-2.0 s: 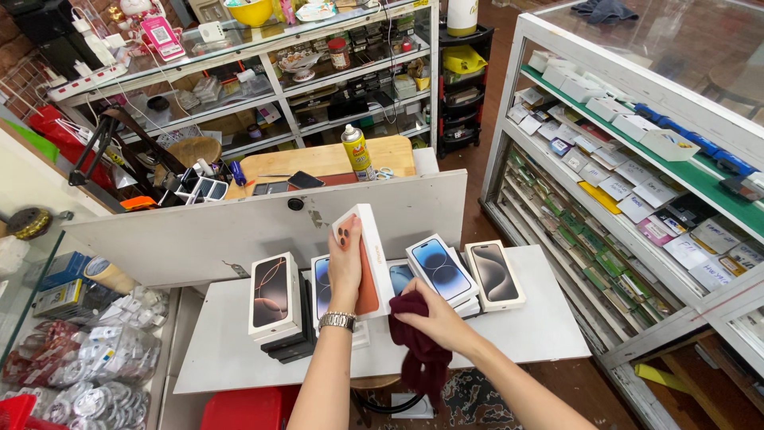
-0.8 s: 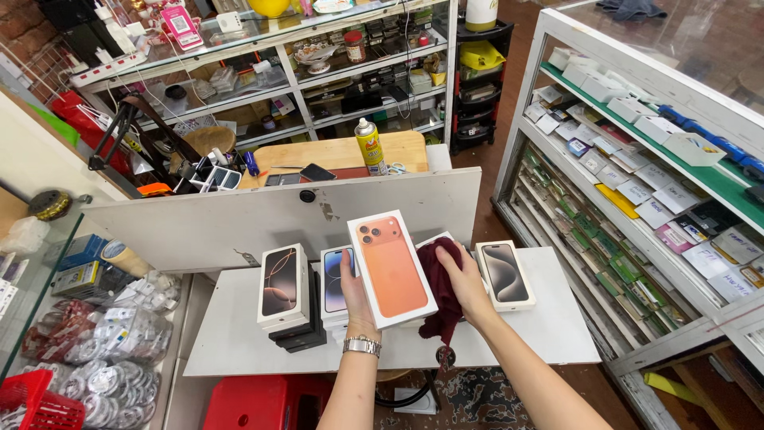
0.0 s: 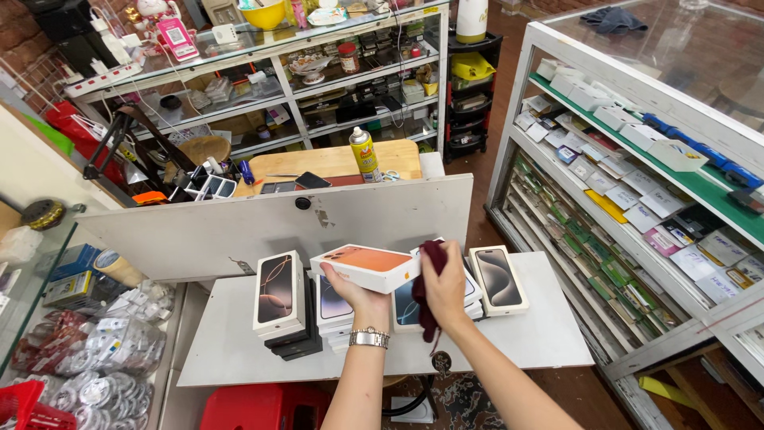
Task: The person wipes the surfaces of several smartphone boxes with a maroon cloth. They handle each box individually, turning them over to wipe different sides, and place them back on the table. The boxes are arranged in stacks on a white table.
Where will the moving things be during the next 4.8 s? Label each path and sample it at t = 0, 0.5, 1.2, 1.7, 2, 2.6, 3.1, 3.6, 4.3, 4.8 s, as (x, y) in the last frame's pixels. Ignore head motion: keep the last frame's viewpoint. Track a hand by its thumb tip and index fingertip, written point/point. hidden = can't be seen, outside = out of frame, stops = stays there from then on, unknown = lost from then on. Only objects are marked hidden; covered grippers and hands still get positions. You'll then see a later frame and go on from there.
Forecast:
maroon cloth: (429, 281) (414, 316) (458, 257) (462, 269) (446, 299) (449, 292) (411, 253) (486, 298) (474, 285) (413, 299)
white box with orange phone picture: (366, 266) (388, 271) (418, 302) (436, 292) (397, 280) (409, 296) (408, 306) (387, 287) (404, 303) (405, 305)
left hand: (322, 262)/(348, 245) (354, 248)/(387, 240) (434, 315)/(398, 249) (446, 339)/(399, 252) (425, 291)/(360, 238) (371, 283)/(411, 273) (383, 283)/(416, 283) (393, 271)/(354, 279) (411, 273)/(372, 273) (371, 294)/(321, 265)
right hand: (423, 249)/(434, 251) (394, 303)/(398, 285) (437, 216)/(443, 210) (434, 239)/(438, 236) (433, 269)/(435, 261) (426, 260)/(445, 252) (404, 250)/(414, 243) (473, 250)/(468, 256) (469, 240)/(460, 246) (414, 250)/(407, 258)

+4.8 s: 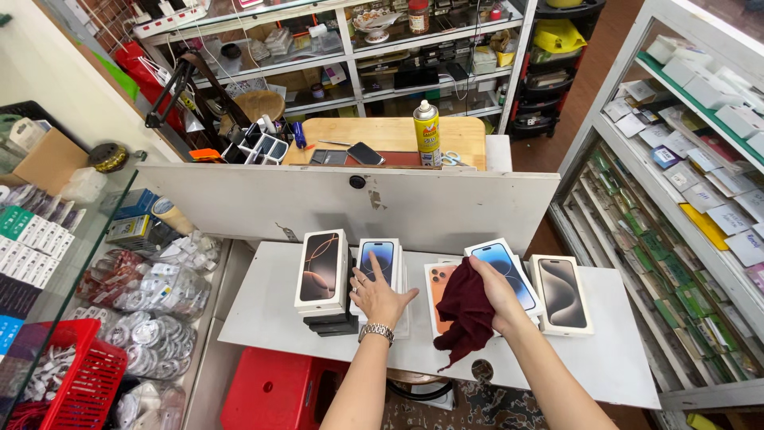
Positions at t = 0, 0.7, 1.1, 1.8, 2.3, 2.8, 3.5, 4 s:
maroon cloth: (464, 311) (422, 310) (434, 328) (475, 282) (453, 313) (478, 298) (437, 319) (421, 326)
white box with purple-blue phone screen picture: (377, 272) (414, 258) (428, 273) (389, 277) (392, 275) (373, 273) (417, 270) (443, 257)
left hand: (415, 292)/(366, 253) (388, 262)/(415, 262) (401, 281)/(431, 280) (354, 299)/(393, 280) (349, 297)/(403, 268) (338, 285)/(375, 270) (381, 282)/(414, 272) (397, 278)/(433, 276)
right hand: (473, 257)/(463, 262) (414, 290)/(422, 278) (416, 281)/(426, 273) (481, 240)/(464, 242) (467, 280)/(446, 279) (517, 274)/(497, 265) (420, 346)/(433, 326) (412, 336)/(429, 307)

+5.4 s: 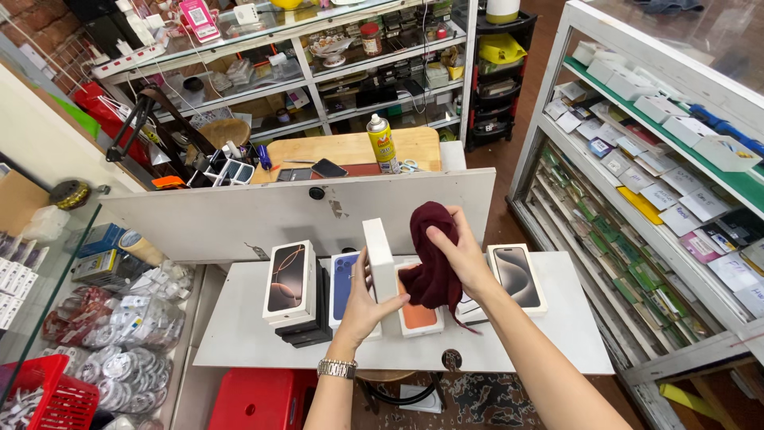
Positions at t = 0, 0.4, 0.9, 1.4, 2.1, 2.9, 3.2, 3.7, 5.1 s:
maroon cloth: (433, 259) (408, 262) (435, 260) (430, 257) (406, 265) (416, 242) (405, 249) (404, 249) (428, 268)
white box with purple-blue phone screen picture: (381, 263) (392, 280) (407, 280) (366, 263) (378, 272) (400, 286) (394, 283) (381, 277) (402, 211)
left hand: (407, 298)/(371, 248) (412, 312)/(372, 250) (425, 331)/(388, 257) (391, 301)/(342, 243) (398, 311)/(355, 249) (417, 336)/(378, 264) (412, 329)/(373, 260) (382, 270)/(369, 264) (411, 305)/(406, 280)
right hand: (428, 228)/(431, 215) (387, 271)/(393, 244) (415, 219)/(414, 221) (424, 234)/(426, 225) (398, 255)/(401, 244) (415, 231)/(409, 221) (402, 250)/(402, 230) (394, 240)/(402, 221) (430, 235)/(413, 236)

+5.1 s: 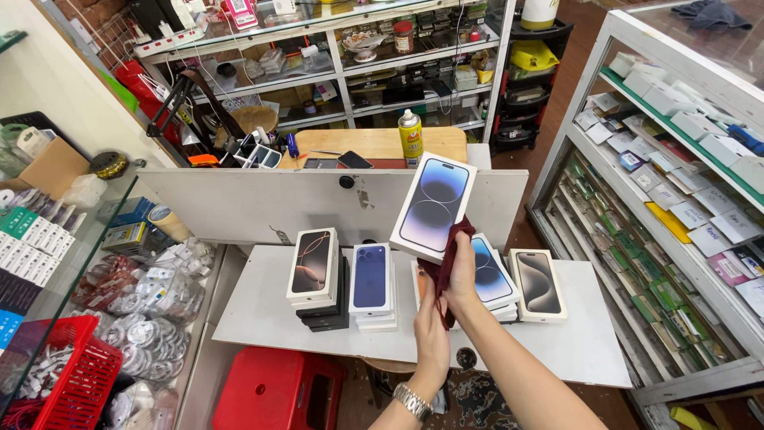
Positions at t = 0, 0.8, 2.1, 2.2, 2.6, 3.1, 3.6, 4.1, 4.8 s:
maroon cloth: (454, 265) (439, 303) (401, 238) (413, 231) (409, 243) (457, 282) (425, 275) (428, 278) (379, 245)
white box with purple-blue phone screen picture: (433, 207) (407, 247) (405, 296) (414, 296) (414, 300) (373, 266) (359, 257) stops
left hand: (435, 299)/(430, 275) (342, 253)/(373, 240) (369, 245)/(401, 234) (374, 247)/(409, 244) (381, 244)/(407, 236) (321, 233)/(354, 225) (306, 234)/(335, 221) (309, 257)/(323, 249) (360, 245)/(375, 235)
right hand: (459, 233)/(442, 233) (449, 247)/(434, 258) (402, 268)/(405, 241) (415, 251)/(416, 226) (413, 260)/(412, 233) (458, 281)/(451, 264) (436, 295)/(428, 275) (429, 295)/(425, 277) (385, 281)/(380, 262)

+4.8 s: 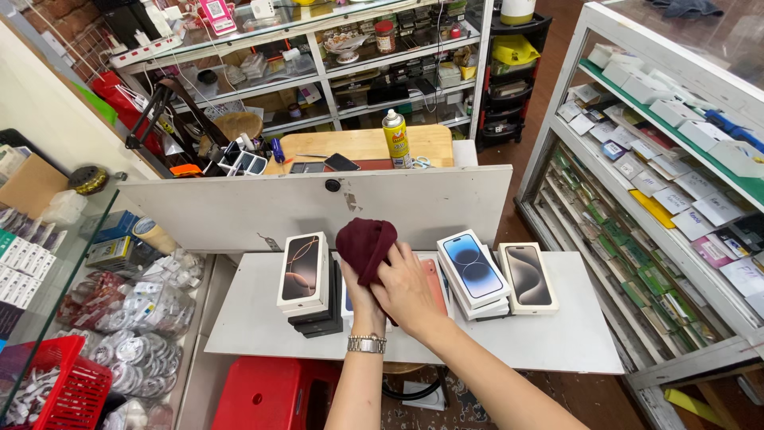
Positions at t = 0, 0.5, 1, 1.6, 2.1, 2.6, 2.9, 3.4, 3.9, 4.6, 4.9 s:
maroon cloth: (365, 247) (419, 305) (423, 243) (459, 250) (507, 278) (507, 271) (471, 268) (420, 246) (428, 263) (402, 252) (407, 262)
white box with purple-blue phone screen picture: (342, 263) (339, 264) (395, 285) (376, 274) (416, 283) (428, 297) (424, 301) (432, 304) stops
white box with dark blue phone picture: (346, 290) (346, 290) (346, 290) (346, 290) (346, 290) (346, 290) (346, 290) (346, 290) (346, 290) (324, 209) (315, 216)
left hand: (348, 247)/(362, 237) (292, 238)/(321, 227) (393, 256)/(379, 223) (323, 249)/(364, 239) (386, 269)/(402, 269) (399, 277)/(403, 287) (398, 283)/(391, 287) (396, 260)/(405, 249) (379, 279)/(335, 267) (373, 234)/(361, 244) (363, 236)/(379, 237)
right hand: (373, 282)/(368, 264) (429, 324)/(419, 308) (426, 249)/(418, 234) (462, 225)/(456, 221) (519, 249)/(506, 249) (530, 242)/(511, 239) (493, 235)/(473, 233) (416, 250)/(420, 238) (441, 234)/(433, 231) (394, 253)/(405, 235) (394, 269)/(409, 247)

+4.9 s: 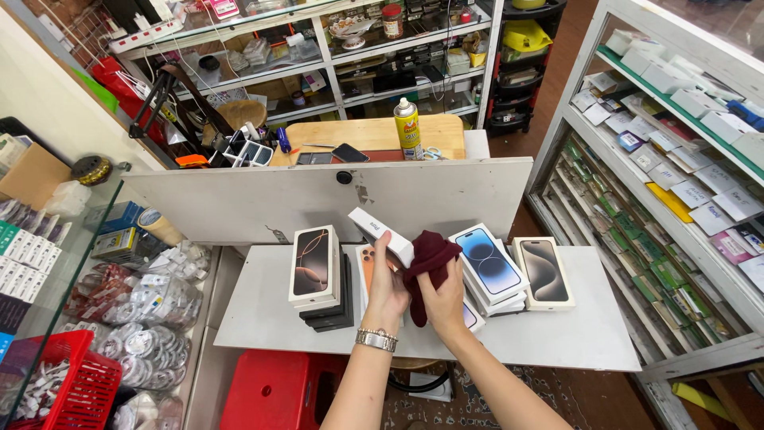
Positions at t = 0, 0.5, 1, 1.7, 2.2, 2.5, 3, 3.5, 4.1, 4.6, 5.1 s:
maroon cloth: (430, 263) (436, 258) (461, 276) (479, 220) (493, 225) (513, 238) (483, 317) (509, 287) (477, 274) (514, 241) (449, 245)
white box with dark blue phone picture: (382, 238) (386, 235) (399, 232) (440, 240) (448, 245) (454, 250) (491, 258) (484, 238) (447, 272) (460, 302) (433, 307)
left hand: (384, 234)/(399, 234) (388, 229)/(406, 232) (447, 249)/(364, 245) (430, 261)/(427, 233) (439, 269)/(437, 242) (436, 273)/(430, 254) (433, 225)/(445, 216) (467, 307)/(466, 298) (444, 223)/(468, 231) (425, 251)/(463, 255) (416, 243)/(444, 238)
right hand: (416, 270)/(432, 247) (431, 280)/(439, 255) (465, 271)/(474, 247) (462, 248)/(481, 210) (493, 217)/(507, 201) (527, 220)/(525, 207) (517, 252)/(484, 249) (521, 239)/(499, 233) (465, 284)/(477, 248) (507, 229)/(516, 216) (442, 252)/(446, 234)

